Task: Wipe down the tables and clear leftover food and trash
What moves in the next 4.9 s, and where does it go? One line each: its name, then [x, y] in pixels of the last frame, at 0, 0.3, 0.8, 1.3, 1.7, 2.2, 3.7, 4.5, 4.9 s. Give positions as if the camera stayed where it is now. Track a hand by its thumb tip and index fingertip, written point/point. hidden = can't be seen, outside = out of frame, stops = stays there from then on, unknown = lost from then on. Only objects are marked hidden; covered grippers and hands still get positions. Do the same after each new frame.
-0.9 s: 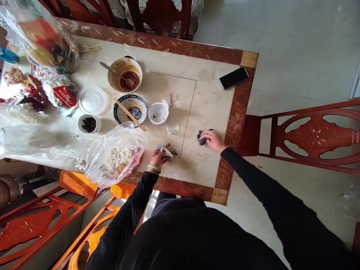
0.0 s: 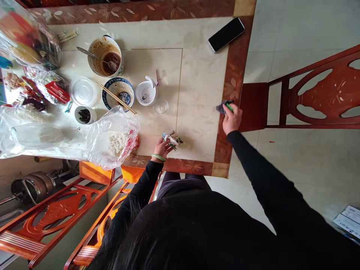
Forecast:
dark grey and green wiping cloth: [224, 107] [207, 140] [187, 128] [174, 135] [170, 144] [186, 140] [166, 168] [180, 152] [175, 167]
small packet with tissue and food scraps: [173, 140] [175, 148] [173, 159] [171, 167] [170, 174] [171, 178] [170, 174] [175, 173] [173, 174]
left hand: [172, 139]/[167, 138] [173, 146]/[169, 145] [170, 158]/[167, 156] [168, 165]/[165, 164] [169, 174]/[166, 171] [170, 180]/[167, 178] [172, 176]/[168, 173] stops
right hand: [228, 115]/[222, 105] [212, 144]/[207, 134] [193, 130]/[185, 123] [178, 137]/[169, 134] [172, 145]/[167, 149] [191, 147]/[183, 140] [171, 169]/[161, 170] [184, 158]/[176, 154] [183, 171]/[174, 170]

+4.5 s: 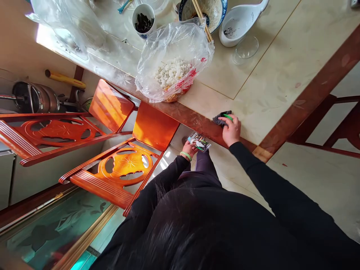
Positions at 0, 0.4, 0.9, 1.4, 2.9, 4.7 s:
dark grey and green wiping cloth: [222, 119] [208, 133] [202, 132] [225, 141] [234, 120] [236, 116]
small packet with tissue and food scraps: [199, 142] [197, 141] [195, 140] [192, 142] [217, 115] [223, 106]
left hand: [198, 143]/[194, 139] [197, 142]/[193, 138] [195, 142]/[192, 138] [190, 144]/[186, 141] [223, 110]/[212, 103] unknown
right hand: [223, 127]/[216, 120] [216, 140]/[205, 134] [206, 138]/[197, 136] [226, 139]/[221, 138] [225, 112]/[219, 118] [233, 101]/[225, 111]

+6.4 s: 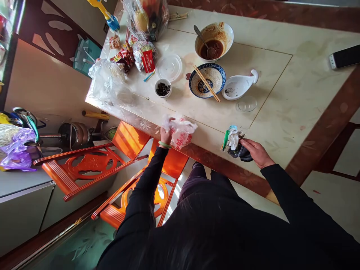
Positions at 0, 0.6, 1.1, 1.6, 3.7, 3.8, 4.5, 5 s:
dark grey and green wiping cloth: [244, 153] [237, 153] [235, 154] [242, 159] outside outside hidden hidden
small packet with tissue and food scraps: [232, 140] [225, 140] [223, 141] [232, 144] outside hidden hidden hidden
clear plastic bag of leftover rice: [181, 131] [185, 132] [180, 128] [194, 137] outside outside hidden hidden
left hand: [175, 122]/[176, 120] [190, 146]/[183, 135] [176, 128]/[174, 127] [189, 131]/[192, 133] unknown
right hand: [239, 141]/[235, 143] [231, 142]/[228, 144] [230, 142]/[226, 143] [240, 147]/[233, 148] unknown

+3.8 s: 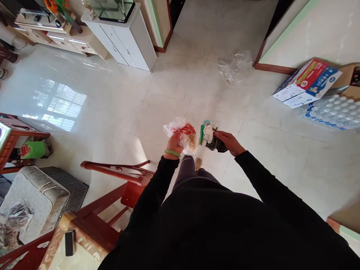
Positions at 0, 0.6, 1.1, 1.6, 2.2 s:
dark grey and green wiping cloth: [219, 144] [213, 61] [228, 1] outside outside
small packet with tissue and food scraps: [208, 133] [205, 54] outside outside outside
clear plastic bag of leftover rice: [183, 135] [185, 58] [200, 9] outside outside
right hand: [212, 133]/[210, 137] [209, 45]/[207, 61] outside/[221, 8] outside outside

